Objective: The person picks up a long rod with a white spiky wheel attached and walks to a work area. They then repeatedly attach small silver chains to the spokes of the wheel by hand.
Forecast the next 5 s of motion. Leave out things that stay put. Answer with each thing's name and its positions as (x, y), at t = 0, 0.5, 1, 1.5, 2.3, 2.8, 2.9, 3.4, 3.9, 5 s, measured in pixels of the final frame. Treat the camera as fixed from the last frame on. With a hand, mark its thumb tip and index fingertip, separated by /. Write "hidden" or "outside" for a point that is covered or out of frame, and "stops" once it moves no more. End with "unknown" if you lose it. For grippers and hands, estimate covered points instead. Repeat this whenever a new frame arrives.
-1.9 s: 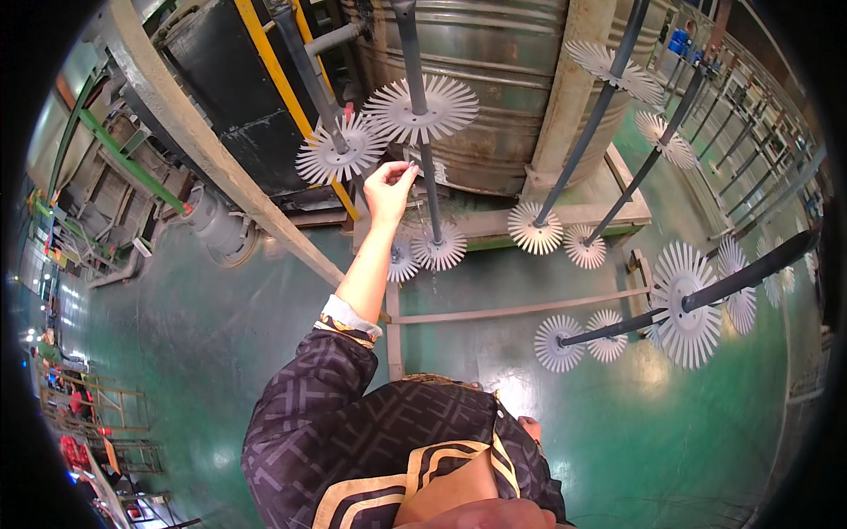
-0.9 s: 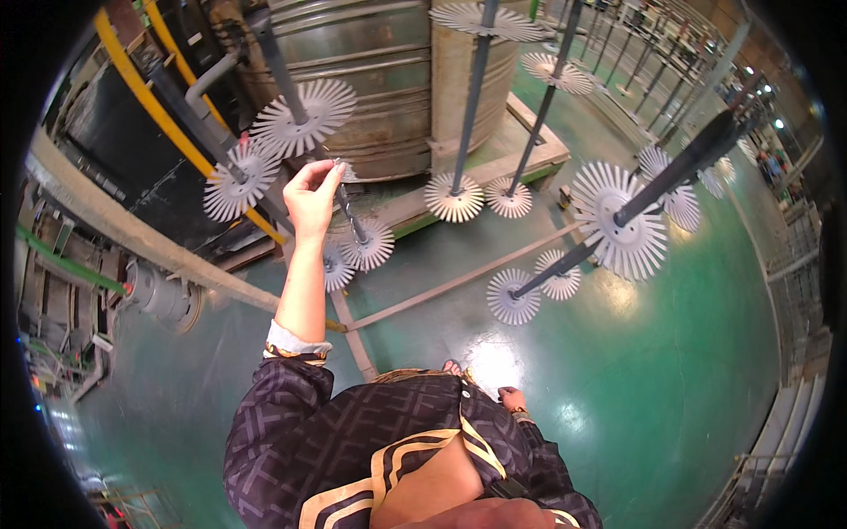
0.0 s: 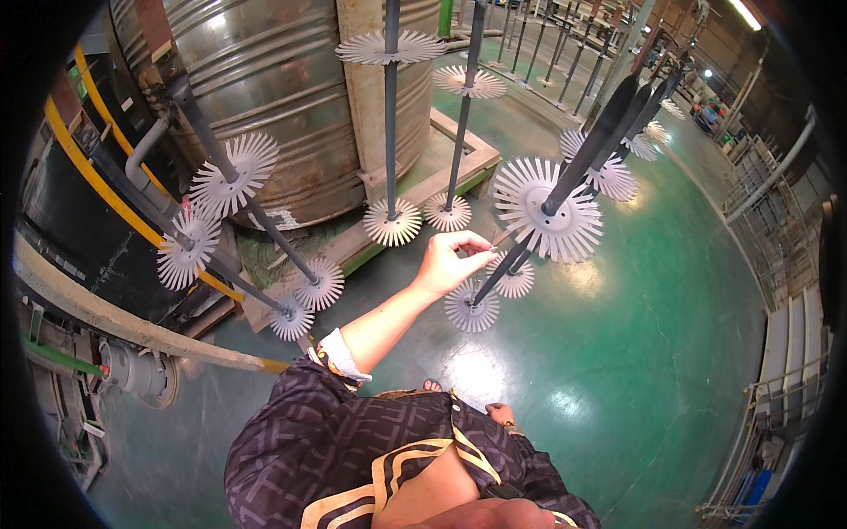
thin silver chain: (482, 275) (490, 280) (485, 286) (469, 268) (376, 146) (382, 137) (382, 133) (378, 136) (382, 136) (427, 227)
left hand: (491, 258)/(489, 251) (507, 259)/(502, 254) (507, 257)/(503, 253) (483, 234)/(479, 228) (383, 96)/(377, 94) (384, 90)/(376, 88) (384, 88)/(376, 86) (384, 87)/(376, 83) (382, 87)/(374, 83) (431, 166)/(428, 159)
right hand: (485, 407)/(487, 408) (485, 406)/(487, 407) (482, 408)/(484, 408) (483, 406)/(485, 407) (491, 396)/(492, 397) (491, 401)/(493, 403) (491, 401)/(492, 402) (490, 402)/(491, 404) (489, 402)/(490, 403) (488, 431)/(490, 432)

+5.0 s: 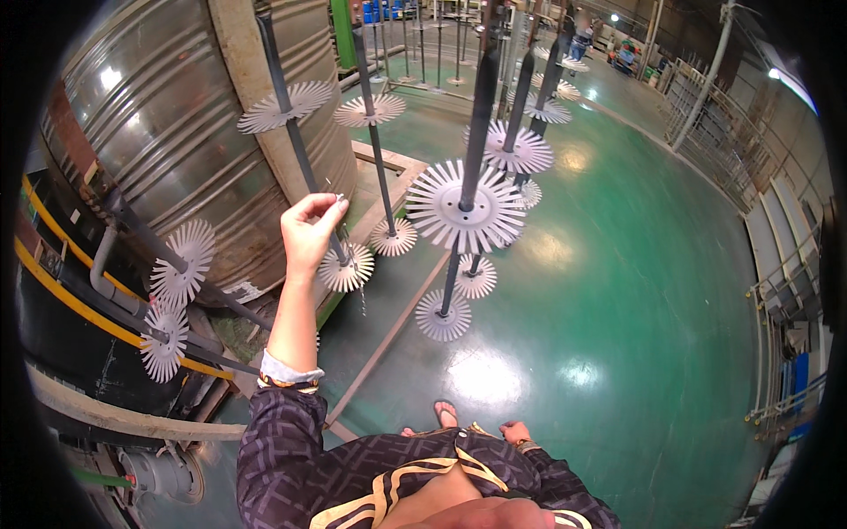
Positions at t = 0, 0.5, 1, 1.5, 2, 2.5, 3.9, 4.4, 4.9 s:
long rod with two white spiky wheels: (508, 149) (508, 149) (508, 149) (508, 149) (510, 152) (513, 153) (591, 153) (631, 245) (613, 399)
thin silver chain: (355, 262) (503, 327) (550, 286) (534, 234) (529, 220) (540, 219) (601, 221) (633, 318) (634, 428)
left hand: (341, 206)/(337, 200) (480, 274)/(474, 268) (540, 237)/(535, 233) (529, 202)/(520, 200) (516, 200)/(508, 199) (525, 197)/(518, 197) (528, 364)/(521, 367) (578, 452)/(577, 454) (616, 449)/(616, 449)
right hand: (499, 428)/(503, 428) (540, 416)/(541, 416) (588, 391)/(587, 392) (569, 166)/(563, 150) (502, 113)/(490, 105) (491, 99)/(495, 108) (582, 80)/(586, 93) (643, 167)/(642, 174) (646, 398)/(642, 381)

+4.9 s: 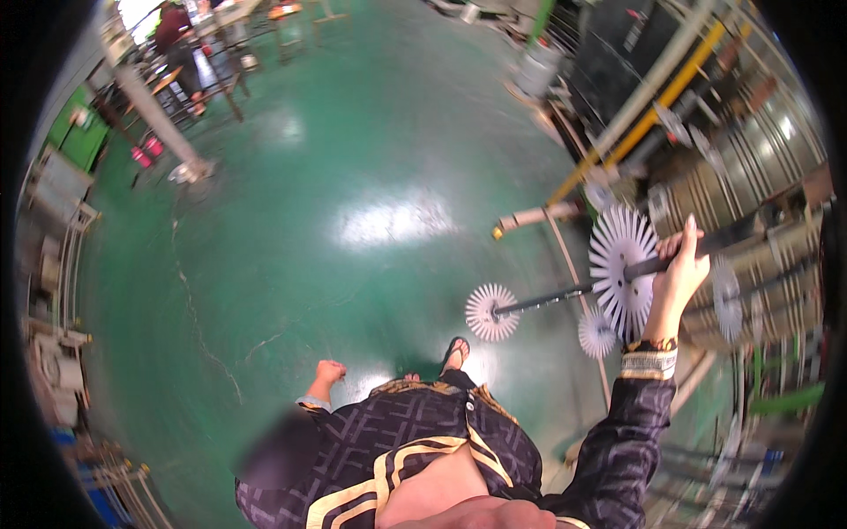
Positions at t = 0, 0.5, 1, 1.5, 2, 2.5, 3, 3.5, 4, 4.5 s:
long rod with two white spiky wheels: (626, 274) (553, 142) (506, 62) (479, 12) outside outside outside outside outside outside
thin silver chain: (545, 302) (511, 175) (473, 81) (450, 23) outside outside outside outside hidden hidden
left hand: (345, 369)/(343, 369) (373, 331)/(371, 332) (376, 296)/(375, 297) (364, 136)/(362, 137) (380, 122)/(381, 124) (376, 33)/(375, 35) (376, 48)/(376, 50) (361, 2)/(361, 3) (363, 16)/(363, 17) outside
right hand: (693, 219)/(685, 243) (578, 80)/(579, 95) (514, 15)/(515, 24) outside outside outside outside outside outside outside

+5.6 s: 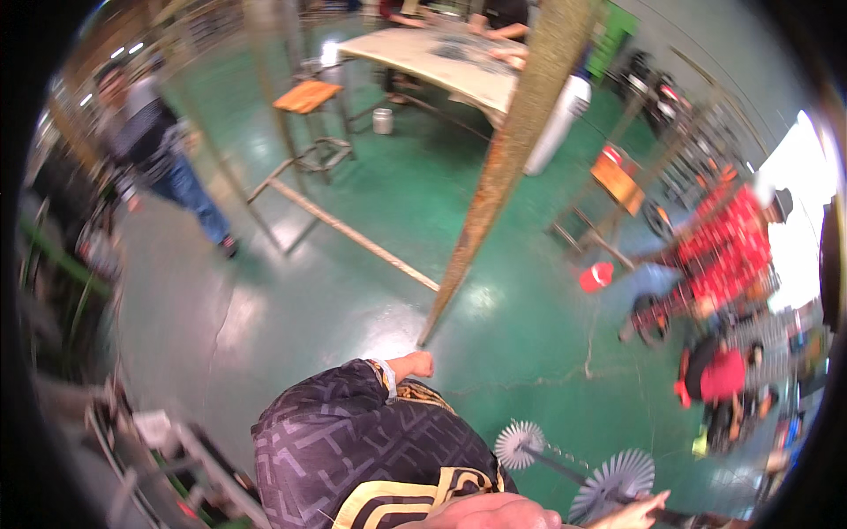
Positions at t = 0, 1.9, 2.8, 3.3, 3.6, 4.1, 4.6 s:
long rod with two white spiky wheels: (617, 492) (626, 478) (663, 427) (710, 393) (715, 398) (719, 400) (722, 396)
left hand: (429, 379)/(428, 377) (407, 413)/(398, 412) (458, 367)/(453, 367) (508, 332)/(505, 335) (535, 340)/(532, 340) (554, 311)/(552, 310) (553, 310)/(549, 309)
right hand: (663, 484)/(644, 492) (675, 458)/(660, 462) (698, 419)/(687, 428) (734, 384)/(725, 390) (736, 384)/(727, 390) (741, 389)/(735, 394) (743, 388)/(735, 393)

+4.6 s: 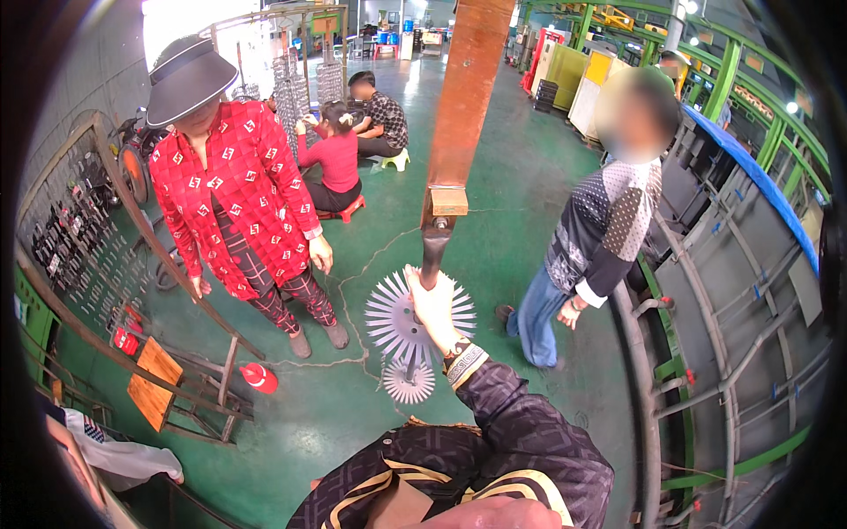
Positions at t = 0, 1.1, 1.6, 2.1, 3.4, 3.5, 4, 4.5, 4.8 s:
long rod with two white spiky wheels: (420, 315) (395, 320) (374, 327) (343, 336) (312, 324) (310, 318) (289, 315) (249, 327) (238, 316)
left hand: (329, 475)/(329, 477) (333, 482)/(334, 485) (339, 486)/(341, 489) (328, 507)/(330, 511) (280, 462)/(284, 465) (271, 442)/(273, 443) (217, 372)/(214, 363) (169, 377)/(164, 367) (184, 383)/(181, 376)
right hand: (407, 271)/(411, 281) (379, 276)/(385, 293) (369, 281)/(376, 298) (330, 297)/(342, 309) (287, 289)/(293, 291) (282, 286)/(287, 287) (259, 287)/(264, 288) (238, 295)/(248, 305) (232, 280)/(240, 293)

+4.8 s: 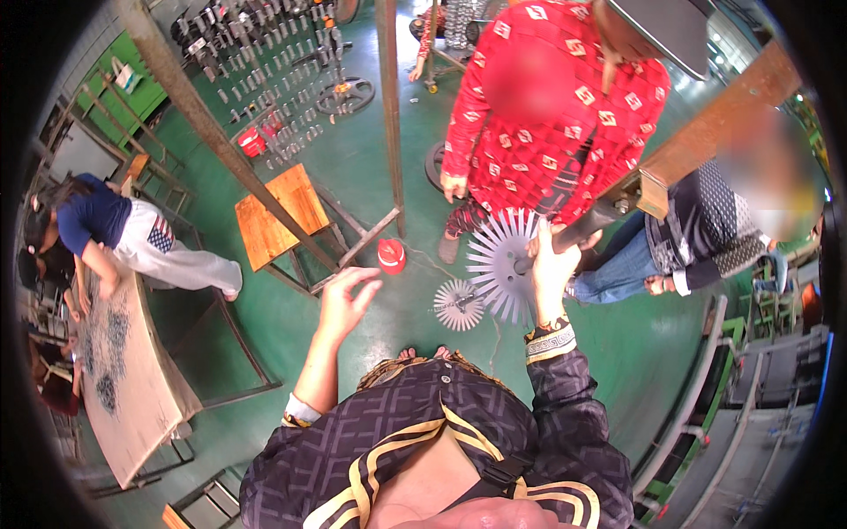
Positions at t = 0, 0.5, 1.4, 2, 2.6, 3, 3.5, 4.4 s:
long rod with two white spiky wheels: (521, 264) (506, 247) (477, 237) (488, 191) (496, 169) (491, 165) (499, 149) (501, 152)
left hand: (377, 285)/(376, 273) (457, 297)/(455, 263) (406, 235)/(407, 203) (503, 155)/(509, 123) (200, 21)/(181, 21) (134, 15)/(132, 27) (146, 1)/outside outside
right hand: (542, 223)/(540, 241) (522, 203)/(521, 223) (492, 198)/(494, 214) (490, 162)/(491, 172) (503, 134)/(508, 150) (505, 130)/(509, 144) (509, 118)/(513, 132) (511, 115)/(516, 131)

